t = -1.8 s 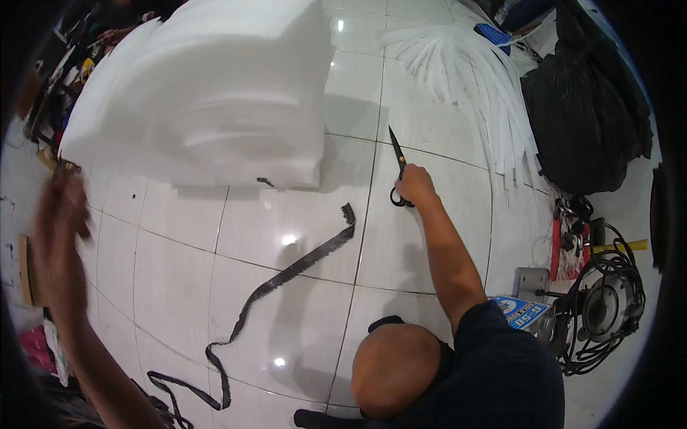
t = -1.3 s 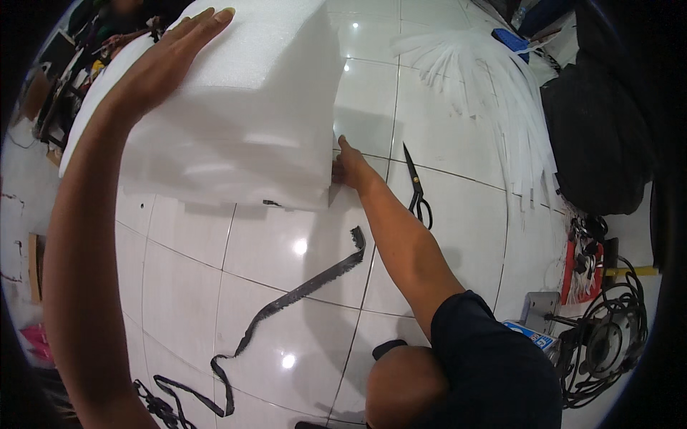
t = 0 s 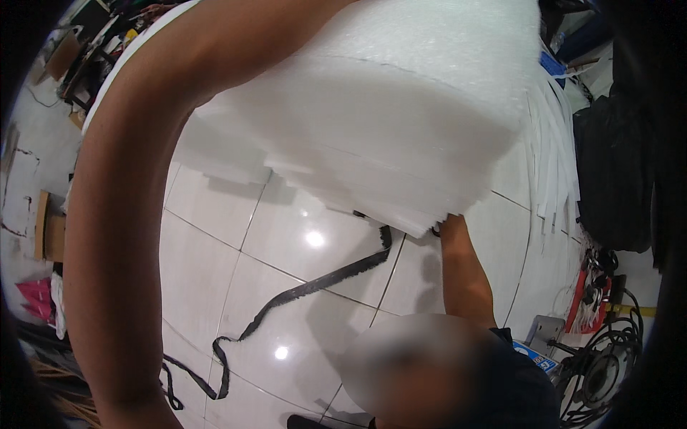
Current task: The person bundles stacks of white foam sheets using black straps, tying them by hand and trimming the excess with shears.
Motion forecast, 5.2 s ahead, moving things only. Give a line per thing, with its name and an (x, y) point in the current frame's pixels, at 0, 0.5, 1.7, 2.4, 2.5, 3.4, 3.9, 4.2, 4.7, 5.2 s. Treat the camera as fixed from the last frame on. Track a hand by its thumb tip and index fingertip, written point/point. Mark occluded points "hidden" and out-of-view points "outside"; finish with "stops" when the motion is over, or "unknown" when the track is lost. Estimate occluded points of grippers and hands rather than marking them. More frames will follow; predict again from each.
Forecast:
long black strap: (274, 302) (274, 302) (274, 302) (352, 181) (337, 179) (205, 354) (205, 361) (160, 355) (150, 334) (156, 300)
stack of white foam sheets: (392, 118) (372, 195) (176, 351) (159, 383) stops
right hand: (456, 151)/(417, 153) (487, 180)/(438, 173) (301, 286)/(307, 267) (326, 234)/(352, 220) (292, 233)/(327, 215) (147, 379)/(144, 380) (143, 372)/(140, 369) (141, 388)/(136, 385) (139, 418)/(133, 406) (130, 410)/(126, 397)

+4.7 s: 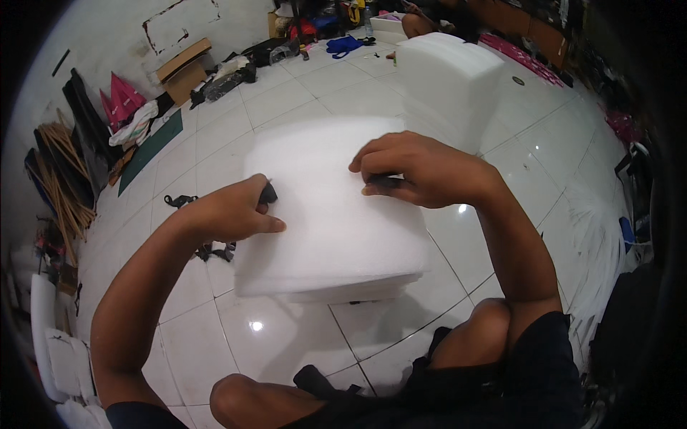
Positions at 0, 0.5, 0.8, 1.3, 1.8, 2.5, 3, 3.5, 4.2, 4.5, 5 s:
long black strap: (268, 194) (316, 174) (317, 158) (299, 142) (268, 154) (265, 156) (262, 148) (251, 157) (262, 202) (282, 166) (275, 155)
left hand: (282, 222)/(262, 202) (306, 155)/(297, 151) (326, 178)/(313, 178) (293, 156)/(286, 159) (269, 174)/(269, 173) (284, 175)/(285, 173) (285, 176)/(289, 177) (273, 178)/(280, 185) (269, 226)/(275, 232) (258, 216)/(271, 212) (250, 192)/(255, 191)
right hand: (371, 189)/(368, 179) (322, 187)/(326, 178) (330, 166)/(335, 161) (339, 156)/(349, 134) (298, 170)/(275, 145) (294, 146)/(299, 145) (295, 176)/(286, 169) (276, 184)/(278, 175) (291, 282)/(296, 276) (272, 219)/(284, 210) (274, 188)/(268, 182)

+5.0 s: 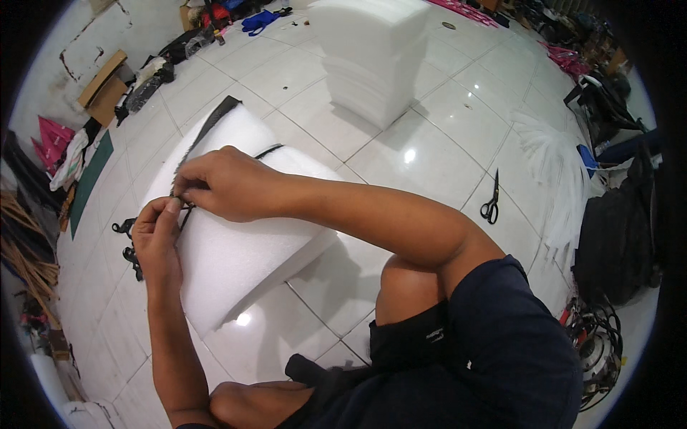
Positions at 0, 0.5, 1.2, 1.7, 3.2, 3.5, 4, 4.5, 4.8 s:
black shears: (493, 201) (493, 201) (493, 201) (493, 201) (245, 125) (371, 152) (443, 215) stops
long black strap: (188, 159) (183, 163) (198, 140) (143, 158) (152, 107) (125, 221) (141, 274) stops
stack of white foam sheets: (247, 231) (247, 231) (247, 231) (247, 231) (247, 231) (247, 231) (234, 170) (205, 188) (127, 279)
left hand: (172, 207)/(178, 204) (184, 205)/(183, 203) (183, 192)/(190, 187) (117, 216)/(123, 214) (134, 95)/(132, 90) (91, 219)/(88, 219) (230, 116)/(207, 114) (163, 153)/(166, 159) (72, 315)/(76, 304)
right hand: (192, 196)/(186, 191) (194, 204)/(197, 193) (202, 194)/(208, 185) (378, 99)/(391, 99) (293, 159)/(320, 125) (389, 181)/(404, 168) (461, 239)/(468, 239) (460, 221)/(467, 219) (437, 196)/(442, 190)

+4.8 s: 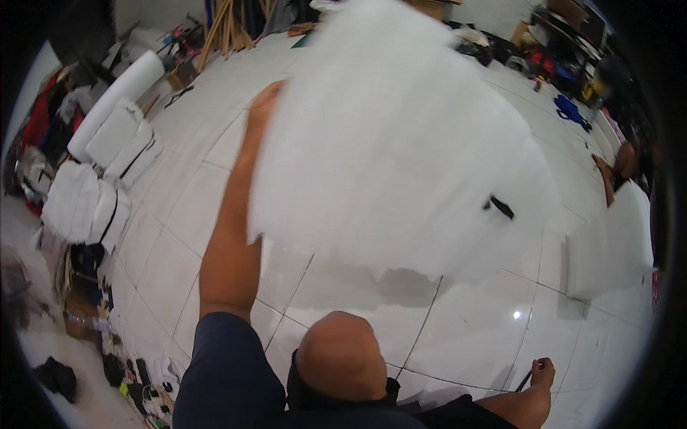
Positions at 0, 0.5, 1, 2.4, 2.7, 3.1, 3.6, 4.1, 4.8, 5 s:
long black strap: (386, 158) (386, 158) (386, 158) (554, 267) stops
stack of white foam sheets: (397, 150) (125, 159) (140, 173) stops
stack of white foam sheets: (614, 247) (614, 247) (614, 247) (614, 247) (614, 247) (610, 243) (606, 221) (558, 227) (594, 235) (582, 201)
left hand: (289, 82)/(301, 84) (97, 179)/(94, 186) (341, 228)/(346, 213) (608, 159)/(602, 149) (656, 214)/(652, 193) (646, 235)/(641, 219) (641, 210)/(634, 192) (610, 223)/(601, 185) (602, 235)/(597, 191) (601, 232)/(596, 193)
right hand: (536, 363)/(541, 363) (543, 240)/(547, 235) (521, 314)/(526, 308) (546, 326)/(542, 333) (575, 304)/(567, 306) (581, 290)/(564, 283) (582, 279)/(567, 264) (535, 276)/(519, 265) (583, 330)/(581, 335) (583, 323)/(585, 322)

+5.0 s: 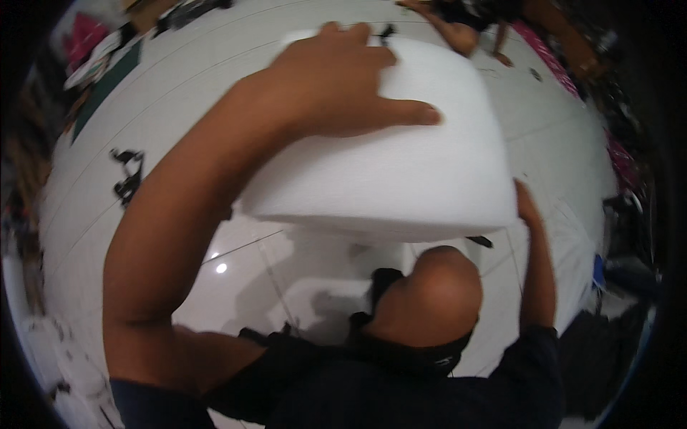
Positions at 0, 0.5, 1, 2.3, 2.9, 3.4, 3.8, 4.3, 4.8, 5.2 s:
long black strap: (129, 177) (140, 172) (154, 198) (209, 117) (324, 111) (352, 92) (331, 88) (221, 45) (212, 86) (214, 87)
left hand: (419, 123)/(379, 58) (418, 125)/(383, 60) (425, 117)/(386, 58) (249, 40)/(238, 74) (303, 58)/(295, 32) (306, 32)/(305, 31) (281, 60)/(278, 71) (273, 25)/(267, 25) (274, 65)/(274, 71) (277, 77)/(280, 80)
right hand: (503, 188)/(505, 182) (494, 205)/(499, 207) (488, 112)/(478, 85) (406, 114)/(398, 99) (305, 85)/(319, 88) (336, 42)/(337, 34) (308, 45)/(314, 53) outside (287, 49)/(297, 32) (307, 74)/(307, 67)

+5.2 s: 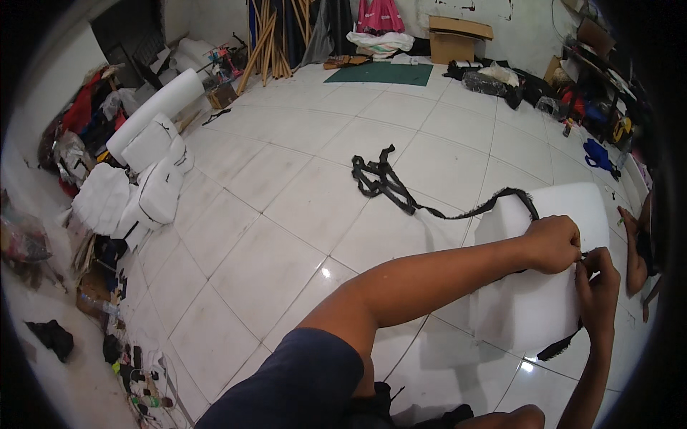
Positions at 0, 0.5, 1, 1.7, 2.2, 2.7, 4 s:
long black strap: (510, 193) (497, 209) (575, 356) (586, 263) (588, 268) (564, 233) (571, 227)
left hand: (574, 256)/(570, 256) (555, 279)/(547, 272) (547, 317)/(534, 324) (550, 197)/(548, 200) (556, 220)/(548, 220) (562, 217)/(557, 217) (566, 204)/(564, 198)
right hand: (582, 268)/(586, 265) (582, 293)/(590, 297) (525, 356)/(532, 347) (565, 226)/(562, 220) (553, 234)/(557, 230) (572, 251)/(572, 248) outside

